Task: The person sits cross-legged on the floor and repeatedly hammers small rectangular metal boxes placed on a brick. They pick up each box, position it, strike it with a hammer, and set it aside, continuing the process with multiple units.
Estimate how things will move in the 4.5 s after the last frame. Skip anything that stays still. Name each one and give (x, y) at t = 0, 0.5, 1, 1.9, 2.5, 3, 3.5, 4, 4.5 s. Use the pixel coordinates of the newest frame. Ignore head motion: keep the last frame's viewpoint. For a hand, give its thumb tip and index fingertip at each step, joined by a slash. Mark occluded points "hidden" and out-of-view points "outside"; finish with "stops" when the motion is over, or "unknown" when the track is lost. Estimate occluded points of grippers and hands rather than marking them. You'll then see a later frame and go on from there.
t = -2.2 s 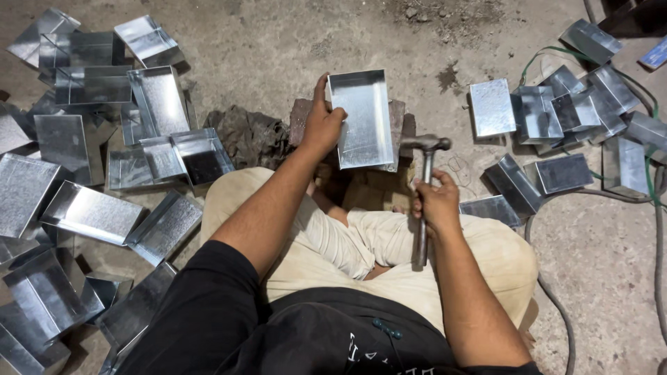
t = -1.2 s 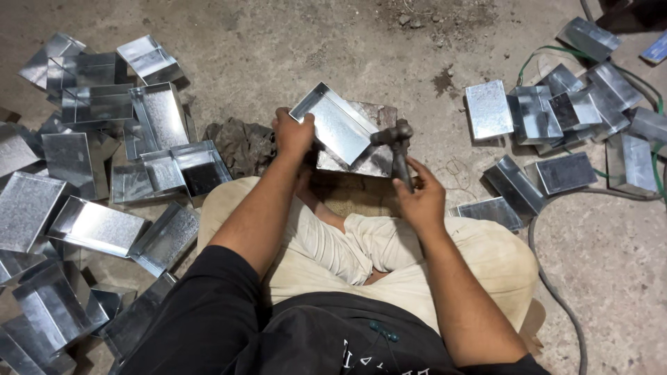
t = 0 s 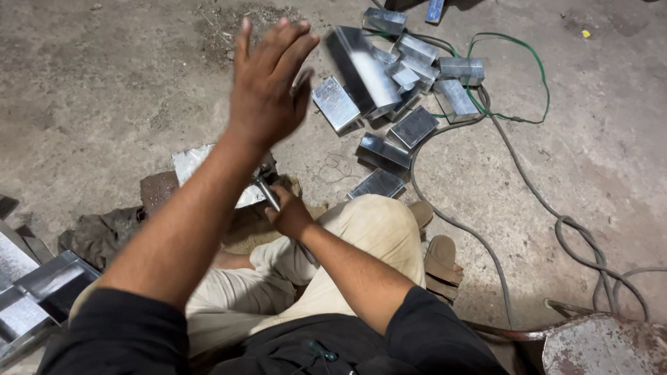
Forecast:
ball-peen hammer: (265, 190) (283, 187) (263, 175) (259, 196) (303, 112) (241, 148) (272, 165) (237, 168) (228, 150)
rectangular sheet-metal box: (361, 71) hidden hidden (354, 134) stops
rectangular sheet-metal box: hidden hidden hidden (140, 179) (175, 181) (174, 179) (181, 179) (176, 177) (191, 187)
left hand: (307, 68)/(314, 40) (87, 245)/(69, 237) (43, 322)/(41, 337) (111, 173)/(111, 152) (199, 173)/(200, 168) (202, 170)/(201, 168) (204, 162)/(177, 140) (206, 202)/(171, 149) (212, 216)/(190, 159)
right hand: (266, 209)/(270, 186) (282, 205)/(288, 197) (266, 194)/(266, 169) (258, 205)/(261, 187) (286, 154)/(307, 127) (256, 172)/(249, 151) (280, 190)/(278, 163) (251, 188)/(241, 168) (245, 175)/(236, 154)

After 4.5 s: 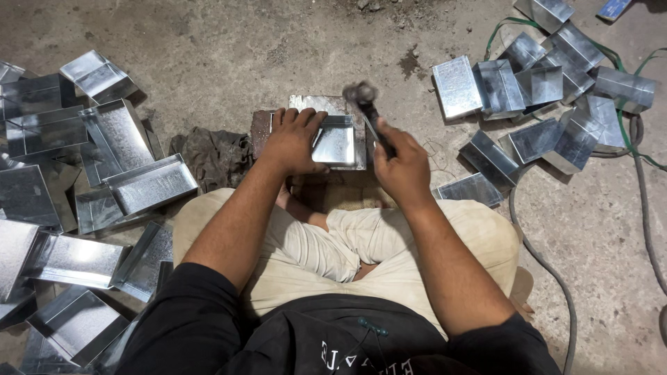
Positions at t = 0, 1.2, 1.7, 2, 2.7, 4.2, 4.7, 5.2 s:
ball-peen hammer: (371, 117) (403, 134) (404, 128) (400, 129) (396, 131) (396, 152) (444, 105) (330, 99)
rectangular sheet-metal box: (315, 140) (307, 142) (296, 155) (300, 147) (334, 104) (297, 146) (337, 129) (333, 128)
left hand: (324, 174)/(323, 112) (316, 168)/(304, 106) (311, 145)/(294, 119) (310, 154)/(284, 94) (344, 148)/(310, 81) (275, 146)/(277, 111) (318, 133)/(307, 98) (311, 131)/(306, 98)
right hand: (378, 148)/(377, 123) (404, 167)/(411, 143) (396, 161)/(405, 148) (401, 164)/(412, 133) (409, 163)/(416, 141) (393, 175)/(400, 153) (439, 150)/(456, 124) (350, 134)/(346, 96)

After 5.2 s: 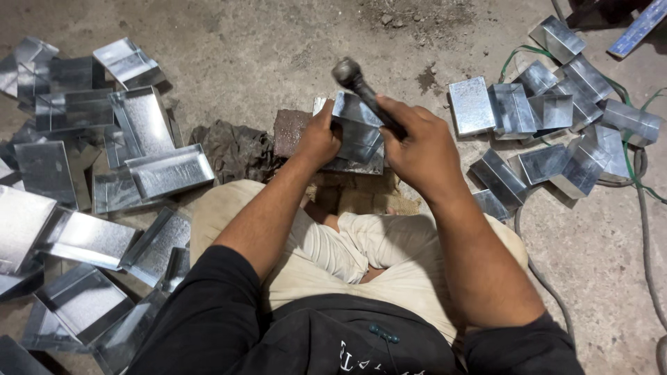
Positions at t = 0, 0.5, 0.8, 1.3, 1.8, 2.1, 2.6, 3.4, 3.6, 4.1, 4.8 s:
ball-peen hammer: (367, 96) (594, 107) (417, 126) (413, 149) (385, 123) (405, 136) (395, 164) (619, 239) (571, 192) (387, 152) (390, 175)
rectangular sheet-metal box: (356, 127) (330, 128) (330, 129) (327, 141) (325, 136) (325, 136) (332, 131) (323, 154) (313, 153) (309, 151) (637, 109)
left hand: (335, 128)/(333, 95) (339, 122)/(346, 118) (337, 126)/(345, 121) (329, 122)/(332, 110) (348, 140)/(331, 104) (346, 139)/(331, 104) (352, 136)/(335, 103) (320, 150)/(303, 114) (310, 142)/(294, 119) (308, 141)/(295, 118) (569, 143)/(603, 103)
right hand: (382, 131)/(383, 94) (520, 157)/(554, 145) (421, 155)/(429, 127) (414, 171)/(421, 146) (394, 149)/(397, 126) (406, 169)/(412, 149) (402, 186)/(406, 164) (655, 245)/(642, 228) (502, 213)/(506, 193) (390, 182)/(399, 159) (383, 180)/(391, 166)

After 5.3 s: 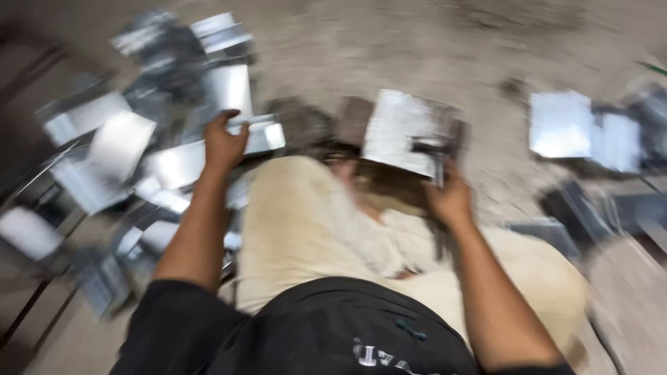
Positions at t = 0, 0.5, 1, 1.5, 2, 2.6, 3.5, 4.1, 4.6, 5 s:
ball-peen hammer: (438, 167) (448, 155) (442, 163) (475, 166) (544, 163) (442, 154) (460, 145) (484, 145) outside (540, 132)
rectangular sheet-metal box: (255, 135) (255, 135) (251, 119) (398, 119) (391, 117) (389, 116) (366, 133) (386, 124) (420, 102) (423, 102)
left hand: (247, 122)/(238, 111) (251, 158)/(244, 134) (235, 109)/(237, 110) (361, 140)/(367, 131) (385, 152)/(404, 89) (386, 153)/(400, 89) (380, 125)/(374, 121) (388, 131)/(380, 71) (414, 146)/(401, 77) (415, 144)/(401, 75)
right hand: (425, 183)/(445, 159) (445, 167)/(452, 157) (443, 173)/(443, 161) (459, 181)/(480, 162) (493, 194)/(532, 181) (441, 183)/(450, 154) (454, 176)/(469, 152) (476, 176)/(497, 147) (510, 169)/(534, 146) (500, 168)/(521, 157)

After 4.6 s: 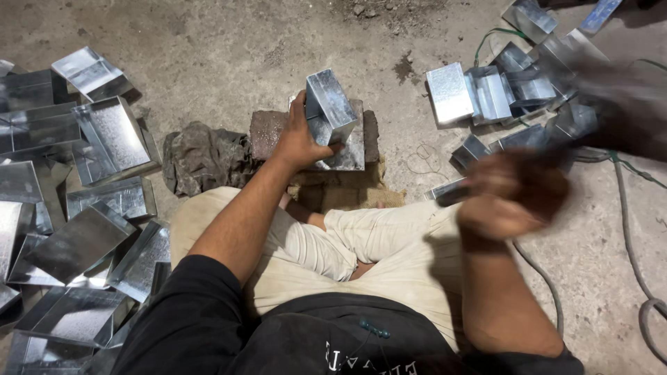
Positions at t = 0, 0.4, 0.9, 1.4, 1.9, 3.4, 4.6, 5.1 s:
ball-peen hammer: (584, 130) (437, 113) (390, 118) (390, 126) (417, 146) (407, 117) (398, 141) (415, 128)
rectangular sheet-metal box: (330, 107) (333, 107) (331, 105) (334, 104) (318, 145) (335, 139) (309, 136) (297, 124)
left hand: (338, 150)/(305, 88) (338, 147)/(305, 87) (338, 147)/(304, 85) (340, 148)/(308, 86) (311, 130)/(304, 111) (317, 132)/(313, 103) (291, 158)/(297, 108) (305, 122)/(310, 114)
right hand: (424, 151)/(437, 126) (417, 152)/(430, 139) (396, 153)/(402, 127) (396, 159)/(402, 135) (412, 176)/(423, 152) (401, 149)/(415, 120) (395, 165)/(405, 145) (410, 163)/(428, 133)

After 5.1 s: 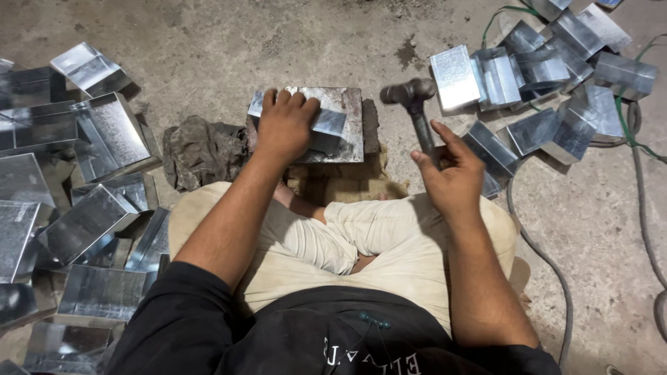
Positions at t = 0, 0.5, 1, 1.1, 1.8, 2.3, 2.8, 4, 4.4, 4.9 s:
ball-peen hammer: (420, 120) (386, 125) (422, 116) (413, 118) (376, 138) (583, 132) (398, 121) (418, 116) (382, 127) (378, 144)
rectangular sheet-metal box: (298, 118) (296, 122) (302, 119) (303, 122) (304, 127) (285, 149) (298, 135) (326, 100) (300, 124) (298, 128)
left hand: (306, 115)/(312, 107) (303, 118)/(309, 113) (323, 156)/(302, 91) (317, 158)/(302, 91) (308, 160)/(299, 99) (294, 142)/(284, 143) (306, 146)/(280, 87) (322, 143)/(301, 76) (306, 158)/(302, 96) (326, 120)/(292, 92)
right hand: (416, 156)/(434, 125) (386, 152)/(397, 126) (418, 155)/(432, 134) (409, 152)/(419, 135) (382, 162)/(385, 140) (463, 151)/(489, 137) (403, 160)/(417, 128) (415, 152)/(429, 127) (384, 156)/(390, 133) (381, 171)/(385, 151)

